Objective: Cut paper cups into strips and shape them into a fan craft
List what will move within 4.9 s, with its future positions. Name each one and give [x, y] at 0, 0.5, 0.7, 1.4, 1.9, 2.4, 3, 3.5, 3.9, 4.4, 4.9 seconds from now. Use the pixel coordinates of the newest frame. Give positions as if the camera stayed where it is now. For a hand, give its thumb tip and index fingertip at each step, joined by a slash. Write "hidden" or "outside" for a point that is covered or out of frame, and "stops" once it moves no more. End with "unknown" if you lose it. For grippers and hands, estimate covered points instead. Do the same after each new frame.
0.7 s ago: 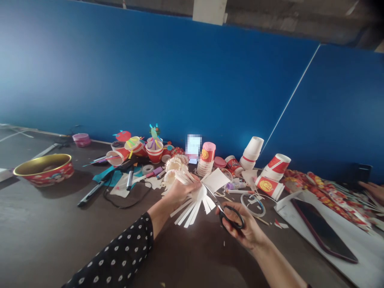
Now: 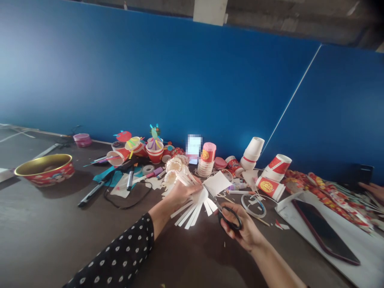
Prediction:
white paper cup cut into strips: [202, 194] [200, 195] [200, 195] [200, 195] [200, 198] [201, 200] [199, 199] [198, 201] [199, 203] [202, 211] [203, 215]
black-handled scissors: [224, 213] [226, 217] [227, 218] [225, 218] [227, 218] [225, 218] [227, 204] [235, 203] [239, 205] [249, 213] [249, 213]
left hand: [203, 186]/[200, 183] [203, 187]/[200, 185] [204, 187]/[200, 186] [204, 189]/[200, 187] [205, 192]/[201, 190] [206, 192]/[202, 190] [203, 190]/[201, 187] [202, 190]/[199, 188] [202, 193]/[199, 190] [208, 200]/[205, 198] [212, 206]/[211, 198]
right hand: [223, 208]/[217, 214] [221, 210]/[217, 216] [221, 210]/[218, 217] [218, 211]/[218, 218] [217, 212]/[220, 221] [215, 211]/[218, 220] [222, 206]/[222, 201] [240, 208]/[234, 198] [243, 207]/[238, 200] [211, 209]/[213, 216] [209, 213]/[216, 222]

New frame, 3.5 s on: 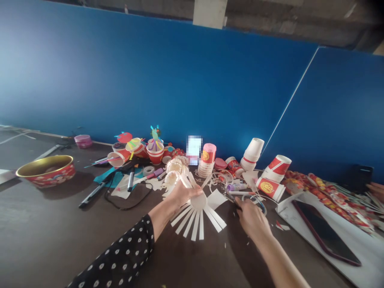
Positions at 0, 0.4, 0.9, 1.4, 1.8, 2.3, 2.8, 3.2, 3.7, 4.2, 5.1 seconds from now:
white paper cup cut into strips: [199, 202] [200, 204] [203, 211] [204, 216] [203, 215] [203, 212] [217, 196] [217, 205] [218, 208] [200, 201] [206, 220]
black-handled scissors: [236, 203] [240, 205] [250, 213] stops
left hand: [203, 191]/[200, 189] [203, 193]/[200, 190] [208, 201]/[205, 199] [213, 207]/[211, 199] [213, 207]/[209, 199] [211, 197]/[207, 191] [211, 190]/[208, 188] [210, 200]/[209, 197] [214, 201]/[212, 193] [196, 189]/[193, 185] [199, 197]/[194, 189]
right hand: [241, 209]/[235, 199] [244, 207]/[238, 201] [212, 210]/[213, 217] [210, 214]/[217, 222] [209, 214]/[218, 223] [208, 213]/[214, 222] [222, 198]/[222, 207] [223, 198]/[222, 199] [223, 198]/[222, 205] [212, 214]/[211, 199] [198, 236]/[202, 207]

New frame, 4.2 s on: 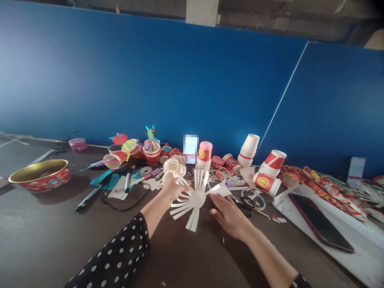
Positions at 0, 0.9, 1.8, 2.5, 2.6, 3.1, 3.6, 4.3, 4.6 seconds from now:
white paper cup cut into strips: [197, 198] [204, 217] [207, 224] stops
black-handled scissors: [243, 208] [243, 208] [243, 208] [243, 204] [243, 203] [243, 197] [243, 190] [228, 191] [225, 189]
left hand: [192, 187]/[190, 183] [196, 194]/[191, 187] [220, 212]/[224, 194] [228, 242]/[226, 210] [229, 245]/[226, 210] [230, 244]/[226, 209] [229, 245]/[226, 210] [230, 246]/[227, 211] [228, 240]/[226, 210]
right hand: [210, 211]/[208, 197] [196, 232]/[199, 204] [201, 241]/[191, 217] [243, 198]/[238, 196] [242, 203]/[238, 196] [248, 201]/[242, 193] [245, 193]/[242, 186] [231, 193]/[224, 189] [230, 189]/[224, 184]

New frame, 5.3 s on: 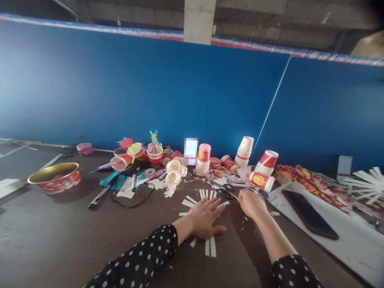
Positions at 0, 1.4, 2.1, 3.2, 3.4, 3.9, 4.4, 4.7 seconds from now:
thin wooden stick: hidden [216, 197] [217, 204] [216, 206] [214, 207] [207, 225] stops
left hand: [228, 232]/[226, 205] [207, 206]/[215, 196] [212, 225]/[218, 210] [211, 232]/[211, 203] [211, 233]/[210, 204] [211, 232]/[211, 203] [213, 233]/[214, 203] [208, 227]/[210, 205]
right hand: [241, 197]/[239, 200] [222, 202]/[220, 207] [217, 208]/[219, 207] [217, 209]/[217, 204] [216, 211]/[211, 205] [216, 227]/[207, 208] [217, 226]/[207, 204] [218, 225]/[207, 209]

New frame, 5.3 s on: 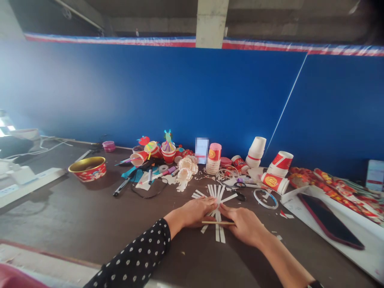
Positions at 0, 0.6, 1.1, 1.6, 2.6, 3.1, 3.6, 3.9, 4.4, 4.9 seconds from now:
white paper cup cut into strips: [217, 206] [217, 202] [217, 202] [217, 203] [216, 200] [216, 196] [215, 198] [216, 198] [215, 197] [212, 192]
thin wooden stick: [218, 222] [218, 218] [219, 218] [218, 216] [224, 203] [227, 207] [230, 211] [245, 213] [243, 215] [255, 218]
left hand: [215, 221]/[221, 205] [217, 221]/[221, 202] [218, 221]/[221, 213] [215, 221]/[221, 213] [208, 208]/[213, 208] [215, 211]/[213, 205] [216, 209]/[214, 210] [216, 210]/[214, 212] [218, 216]/[216, 216] [222, 218]/[219, 216]
right hand: [227, 223]/[215, 205] [225, 219]/[216, 204] [227, 220]/[218, 203] [224, 219]/[217, 203] [233, 205]/[231, 209] [235, 209]/[233, 211] [233, 214]/[229, 209] [224, 232]/[220, 214] [222, 228]/[219, 214] [222, 217]/[221, 218]

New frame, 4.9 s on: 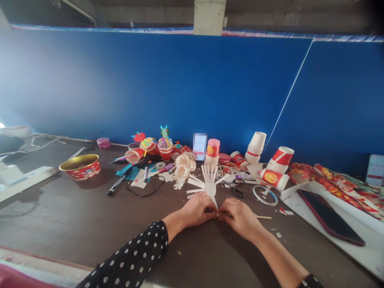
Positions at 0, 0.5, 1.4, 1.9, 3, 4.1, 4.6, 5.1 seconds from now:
thin wooden stick: [254, 216] [258, 220] [259, 223] [257, 222] [255, 218] [256, 219] stops
left hand: [220, 217]/[217, 214] [219, 217]/[216, 214] [213, 215]/[215, 216] [211, 215]/[214, 217] [212, 214]/[213, 217] [214, 215]/[214, 217] [211, 216]/[212, 220] [212, 216]/[209, 219]

